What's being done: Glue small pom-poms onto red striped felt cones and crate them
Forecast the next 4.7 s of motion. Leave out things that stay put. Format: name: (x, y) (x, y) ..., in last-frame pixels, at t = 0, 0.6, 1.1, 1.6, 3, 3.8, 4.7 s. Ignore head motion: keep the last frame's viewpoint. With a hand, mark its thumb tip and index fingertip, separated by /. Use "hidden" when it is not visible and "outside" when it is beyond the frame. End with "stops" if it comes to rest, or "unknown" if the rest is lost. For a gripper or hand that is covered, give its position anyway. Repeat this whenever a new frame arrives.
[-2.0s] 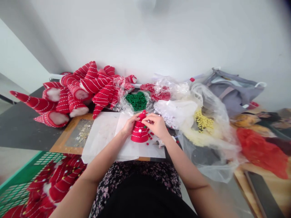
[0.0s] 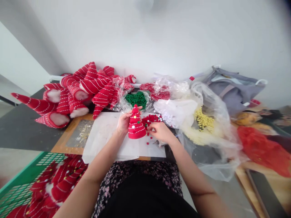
red striped felt cone: (136, 125) (136, 125) (134, 123) (135, 124) (129, 132) (131, 131) (132, 131)
left hand: (132, 115)/(140, 107) (131, 115)/(140, 107) (129, 114)/(138, 105) (130, 115)/(139, 107) (126, 123)/(127, 118) (129, 123)/(129, 119) (131, 123)/(132, 120)
right hand: (150, 131)/(147, 134) (142, 124)/(141, 125) (145, 133)/(144, 135) (145, 122)/(144, 122) (135, 133)/(135, 134) (138, 133)/(136, 135) (132, 133)/(131, 136)

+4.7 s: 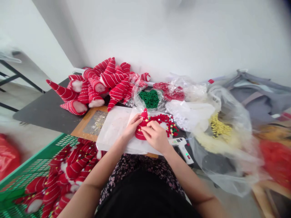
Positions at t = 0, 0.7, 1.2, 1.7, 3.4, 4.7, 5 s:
red striped felt cone: hidden hidden hidden hidden hidden (120, 108) (135, 123)
white hot glue gun: (181, 146) (181, 146) (181, 146) (181, 146) (181, 146) (182, 140) (186, 140)
left hand: (144, 118)/(144, 116) (141, 117)/(140, 115) (141, 117)/(140, 116) (142, 118)/(142, 116) (2, 187)/outside (117, 99)/(121, 100) (132, 115)/(137, 116)
right hand: (144, 128)/(142, 131) (150, 126)/(148, 125) (149, 127)/(146, 126) (148, 124)/(146, 126) (127, 131)/(129, 130) (181, 148)/(188, 143) (177, 147)/(177, 143)

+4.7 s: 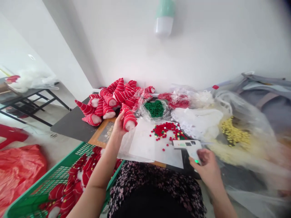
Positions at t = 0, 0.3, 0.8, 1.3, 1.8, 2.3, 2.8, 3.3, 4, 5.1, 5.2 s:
red striped felt cone: (128, 117) (142, 131) (146, 135) (147, 136) (147, 136) (148, 137) (146, 136) (145, 136) (153, 138) stops
white hot glue gun: (191, 148) (194, 147) (173, 156) (172, 157) (175, 154) (172, 154) (175, 149) (173, 151) (171, 159) (172, 155) (174, 155)
left hand: (125, 110)/(129, 111) (139, 123)/(143, 124) (147, 131)/(146, 127) (149, 133)/(148, 127) (147, 130)/(147, 128) (149, 132)/(148, 128) (144, 130)/(145, 128) (143, 130)/(145, 129) (154, 133)/(153, 131) (153, 133)/(152, 131) (151, 132)/(151, 130)
right hand: (190, 156)/(198, 152) (183, 153)/(184, 150) (168, 159)/(167, 162) (167, 159)/(169, 168) (170, 157)/(168, 157) (166, 157)/(167, 156) (171, 152)/(168, 159) (168, 153)/(169, 156) (167, 160)/(168, 162) (168, 156)/(170, 158) (169, 156)/(171, 156)

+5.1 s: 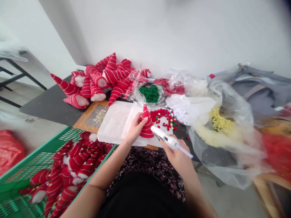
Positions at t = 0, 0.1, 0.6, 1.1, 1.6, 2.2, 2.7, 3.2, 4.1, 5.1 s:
red striped felt cone: (146, 124) (146, 123) (143, 125) (144, 126) (144, 126) (146, 128) (144, 126) (141, 124) stops
white hot glue gun: (166, 139) (168, 139) (169, 134) (170, 134) (168, 133) (171, 129) (172, 133) (176, 136) stops
left hand: (148, 117)/(147, 116) (146, 116)/(146, 115) (143, 118)/(143, 116) (143, 118)/(144, 116) (144, 119)/(146, 117) (147, 122)/(149, 120) (145, 119)/(146, 118) (140, 116)/(139, 116) (142, 118)/(142, 118) (139, 117)/(138, 117)
right hand: (163, 139)/(163, 142) (164, 139)/(164, 140) (163, 137)/(162, 137) (163, 136)/(163, 133) (163, 136)/(163, 134) (163, 132)/(164, 128) (166, 135)/(167, 134) (174, 140)/(181, 148) (159, 120)/(157, 120) (158, 114)/(162, 116)

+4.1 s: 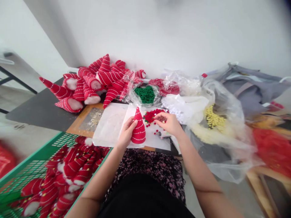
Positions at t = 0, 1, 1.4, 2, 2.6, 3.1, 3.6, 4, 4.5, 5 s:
small red pom-pom: hidden (155, 116) (148, 125) (144, 133) hidden hidden hidden hidden hidden hidden
small white pom-pom: hidden hidden hidden hidden (158, 114) (148, 121) (139, 129) stops
small green pom-pom: hidden hidden hidden hidden hidden hidden hidden (146, 117) (147, 116) (141, 120)
left hand: (138, 120)/(138, 119) (135, 119)/(134, 119) (135, 119)/(135, 118) (135, 119)/(135, 118) (134, 118)/(133, 118) (136, 119)/(135, 119) (135, 119)/(134, 119) (134, 118)/(132, 119) (135, 119)/(133, 119) (136, 119)/(135, 119)
right hand: (154, 121)/(153, 121) (153, 115)/(158, 117) (145, 127)/(148, 126) (145, 131)/(144, 133) (158, 116)/(156, 116) (149, 120)/(148, 121) (150, 117)/(148, 120) (149, 119)/(146, 121) (149, 119)/(148, 118) (143, 122)/(144, 122)

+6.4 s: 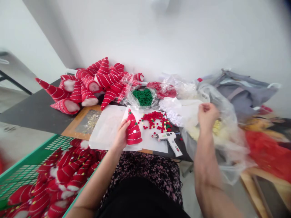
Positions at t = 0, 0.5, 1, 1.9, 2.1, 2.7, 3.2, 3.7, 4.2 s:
red striped felt cone: (133, 130) (140, 130) (139, 129) (140, 133) (140, 133) (139, 133) (137, 130) (137, 129) (137, 127)
small white pom-pom: (135, 131) (142, 132) (140, 132) (144, 136) (144, 136) (143, 136) (135, 131) (137, 130) hidden
small green pom-pom: (136, 124) (143, 125) (142, 124) (146, 128) (146, 128) (145, 128) (138, 123) (139, 122) hidden
small bunch of yellow pom-poms: hidden (206, 115) (193, 117) (143, 126) (138, 127) (138, 127) (144, 131) (147, 125) hidden
left hand: (133, 120)/(130, 120) (140, 121)/(137, 121) (139, 121)/(137, 120) (142, 124)/(142, 123) (142, 124)/(142, 123) (140, 124)/(140, 122) (134, 120)/(136, 120) (135, 119)/(136, 119) (139, 120)/(137, 120)

